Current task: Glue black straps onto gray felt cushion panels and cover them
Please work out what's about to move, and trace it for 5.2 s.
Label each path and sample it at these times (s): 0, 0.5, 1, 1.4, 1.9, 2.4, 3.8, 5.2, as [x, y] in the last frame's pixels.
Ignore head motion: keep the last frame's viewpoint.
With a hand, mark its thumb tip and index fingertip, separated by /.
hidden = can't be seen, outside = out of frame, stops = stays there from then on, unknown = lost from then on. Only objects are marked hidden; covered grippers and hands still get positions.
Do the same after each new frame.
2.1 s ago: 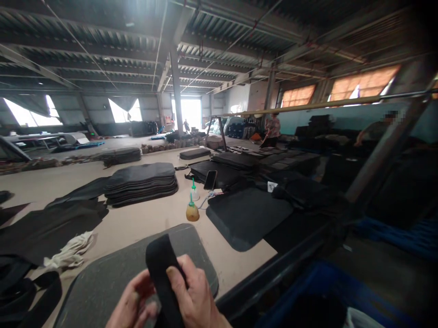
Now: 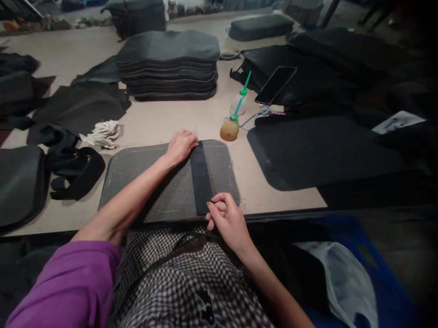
black strap: hidden hidden hidden hidden [43, 167] outside [132, 223] [132, 183]
left hand: [197, 144]/[196, 144] [198, 151]/[197, 147] [198, 151]/[194, 150] [170, 142]/[174, 137] [64, 184]/[78, 173] outside [120, 183]/[124, 178] [142, 150]/[143, 150]
right hand: [210, 203]/[212, 203] [204, 208]/[207, 207] [204, 209]/[204, 206] [208, 213]/[204, 205] [205, 215]/[204, 200] [190, 219]/[193, 198] [133, 219]/[134, 226] [136, 204]/[138, 202]

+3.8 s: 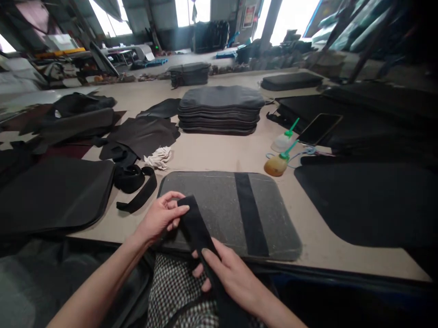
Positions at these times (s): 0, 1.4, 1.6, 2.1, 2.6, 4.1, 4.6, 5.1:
black strap: [204, 251] [190, 206] [190, 205] [189, 204] [188, 205] [186, 209] [195, 209] [195, 209]
black fabric cover sheet: [363, 200] [363, 200] [363, 200] [363, 200] [363, 200] [363, 200] [363, 200] [394, 203]
left hand: [188, 206]/[185, 200] [193, 175]/[193, 175] [193, 175]/[193, 175] [193, 172]/[191, 173] [193, 173]/[192, 172] [190, 181]/[190, 179] [192, 174]/[187, 173] [217, 176]/[214, 168]
right hand: [202, 247]/[194, 254] [192, 228]/[195, 227] [192, 228]/[194, 227] [191, 222]/[194, 225] [188, 223]/[192, 224] [181, 249]/[183, 250] [203, 262]/[199, 256] [364, 251]/[351, 237]

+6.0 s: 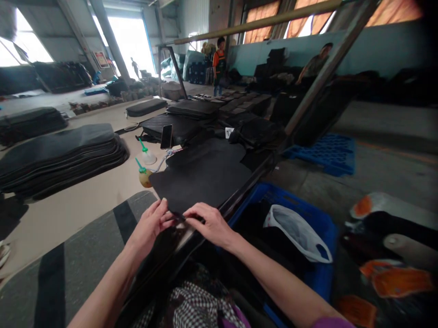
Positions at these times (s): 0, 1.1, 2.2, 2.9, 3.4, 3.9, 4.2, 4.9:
black fabric cover sheet: [197, 182] [190, 204] [85, 281] [108, 264] [107, 266] [99, 270] [94, 272] [85, 281]
left hand: [169, 203]/[172, 202] [125, 230]/[126, 217] outside outside outside outside outside outside

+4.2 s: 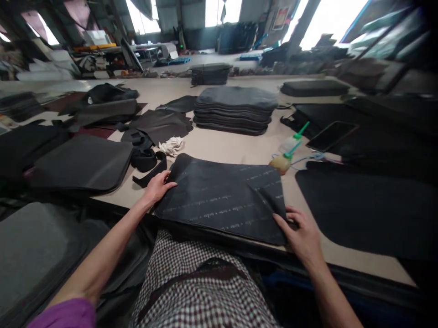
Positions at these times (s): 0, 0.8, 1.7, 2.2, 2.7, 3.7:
left hand: [176, 183]/[172, 174] [176, 181]/[170, 165] [209, 181]/[207, 165] [188, 181]/[185, 169] [167, 187]/[166, 179] [189, 231]/[199, 202]
right hand: [276, 216]/[283, 221] [281, 215]/[290, 199] [249, 191]/[254, 178] [248, 193]/[252, 179] [270, 191]/[275, 183] [245, 241]/[243, 213]

